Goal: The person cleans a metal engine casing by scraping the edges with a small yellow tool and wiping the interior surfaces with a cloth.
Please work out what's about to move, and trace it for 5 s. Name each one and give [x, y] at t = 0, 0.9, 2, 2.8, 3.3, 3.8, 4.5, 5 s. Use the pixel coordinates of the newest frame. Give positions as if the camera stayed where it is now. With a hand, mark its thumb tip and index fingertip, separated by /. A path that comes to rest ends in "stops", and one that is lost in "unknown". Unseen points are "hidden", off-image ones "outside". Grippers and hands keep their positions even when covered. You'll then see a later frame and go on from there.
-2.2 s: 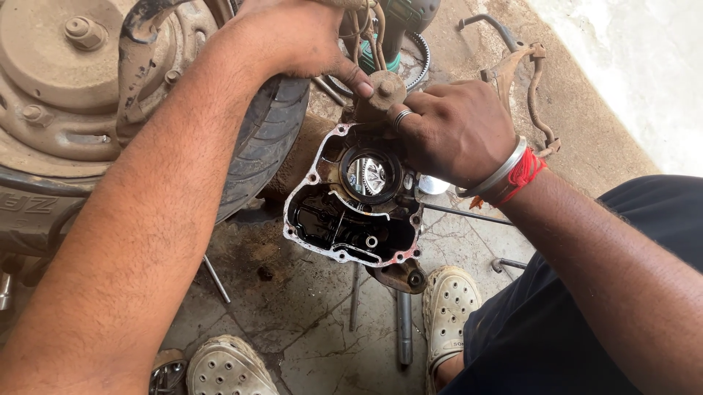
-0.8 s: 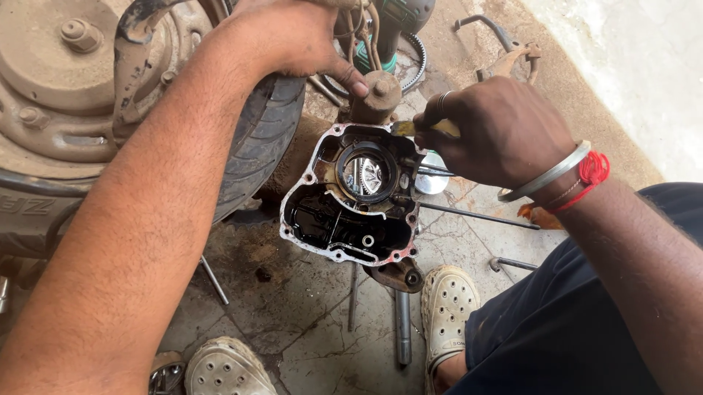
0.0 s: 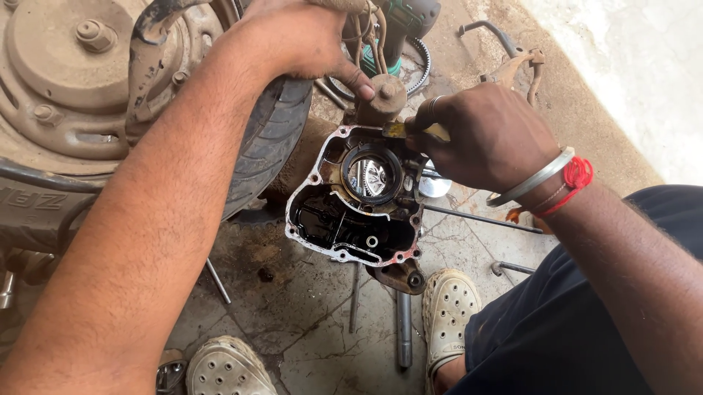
small yellow scraper blade: [417, 131] [382, 132] [387, 141] [392, 137] [390, 137] [374, 126] [406, 132] [404, 131]
left hand: [369, 97]/[346, 40] [369, 99]/[345, 27] [376, 99]/[353, 17] [378, 99]/[355, 24] [375, 102]/[351, 29] [375, 99]/[341, 39] [376, 97]/[355, 15] [375, 100]/[343, 43]
right hand: [414, 139]/[409, 129] [385, 142]/[383, 136] [381, 149]/[378, 144] [381, 145]/[377, 140] [378, 144]/[374, 139] [373, 135]/[365, 129] [407, 141]/[402, 136] [403, 144]/[403, 140]

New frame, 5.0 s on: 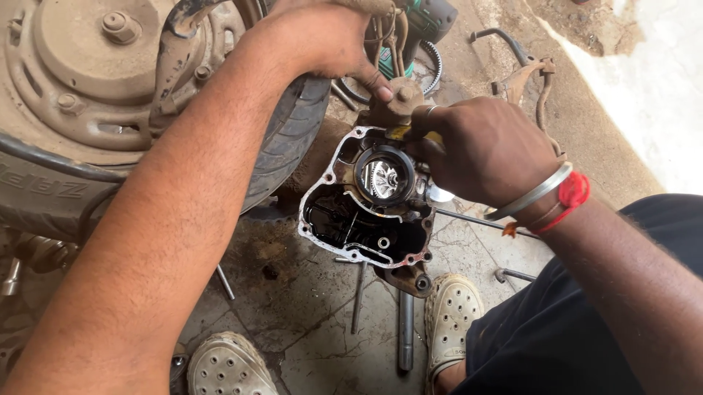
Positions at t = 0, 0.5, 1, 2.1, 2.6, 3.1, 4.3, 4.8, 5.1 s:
small yellow scraper blade: [415, 135] [398, 140] [413, 123] [388, 134] [384, 118] [399, 139] [390, 142] [373, 121] [426, 138]
left hand: [387, 104]/[357, 46] [383, 105]/[349, 48] [387, 102]/[363, 27] [388, 102]/[366, 36] [385, 99]/[361, 28] [390, 103]/[366, 29] [386, 105]/[353, 45] [389, 102]/[367, 35] [386, 101]/[362, 21]
right hand: [414, 148]/[414, 144] [397, 149]/[391, 140] [404, 133]/[405, 126] [392, 144]/[381, 134] [385, 130]/[377, 119] [392, 147]/[391, 142] [382, 149]/[379, 141] [383, 139]/[376, 126] [404, 131]/[382, 97]

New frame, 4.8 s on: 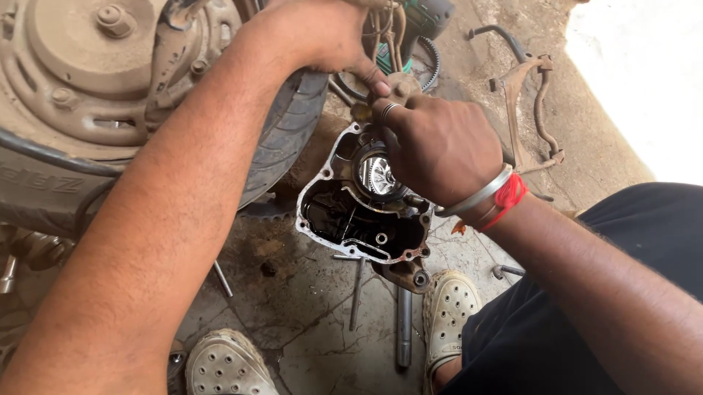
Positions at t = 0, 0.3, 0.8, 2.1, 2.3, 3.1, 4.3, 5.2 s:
small yellow scraper blade: [369, 114] [423, 131] [523, 161] [446, 247] [439, 246] [432, 238] [450, 191] [441, 191]
left hand: [386, 96]/[364, 28] [382, 95]/[358, 15] [386, 93]/[355, 27] [387, 77]/[365, 34] unknown
right hand: [379, 132]/[372, 119] [400, 124]/[378, 90] [525, 169]/[525, 144] [455, 261]/[458, 268] [444, 261]/[442, 277] [443, 235]/[426, 263] [456, 198]/[464, 198] [451, 199]/[457, 210]

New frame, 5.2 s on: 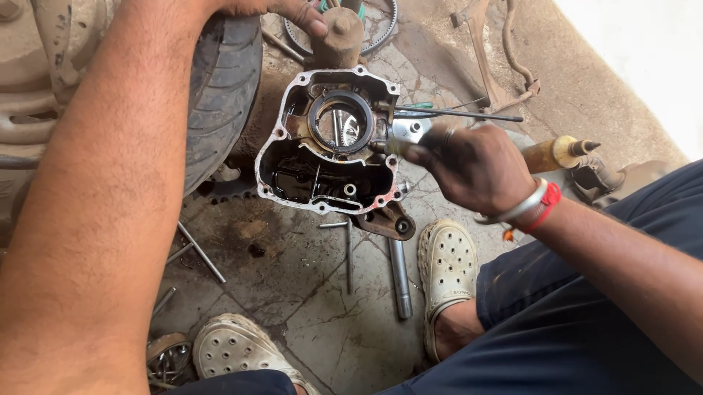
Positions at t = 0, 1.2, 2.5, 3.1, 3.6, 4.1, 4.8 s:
small yellow scraper blade: [404, 150] [440, 108] [425, 188] [424, 187] [412, 198] [400, 205] [400, 186]
right hand: [415, 156]/[424, 167] [448, 140]/[442, 126] [463, 227]/[447, 197] [461, 227]/[444, 197] [439, 243]/[424, 209] [424, 246]/[408, 204] [418, 230]/[410, 192]

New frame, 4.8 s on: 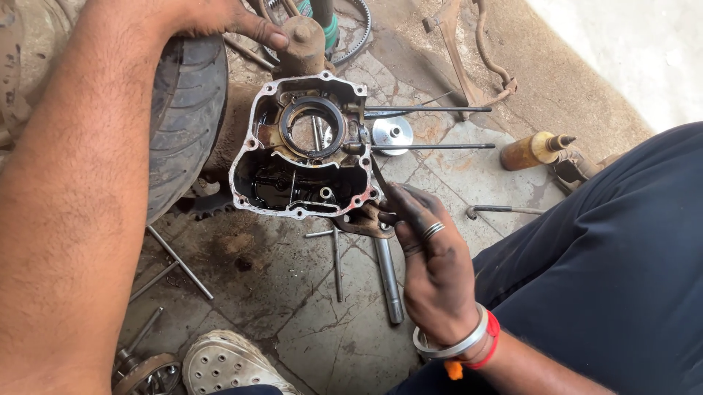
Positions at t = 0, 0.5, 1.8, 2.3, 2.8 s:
small yellow scraper blade: [381, 183] [430, 181] [408, 208] [404, 195] [397, 172]
left hand: [281, 46]/[236, 12] [282, 48]/[238, 12] [269, 29]/[255, 10] unknown
right hand: [400, 225]/[391, 188] [440, 202]/[442, 169] [425, 225]/[428, 229] [417, 210]/[438, 223] [442, 160]/[418, 157]

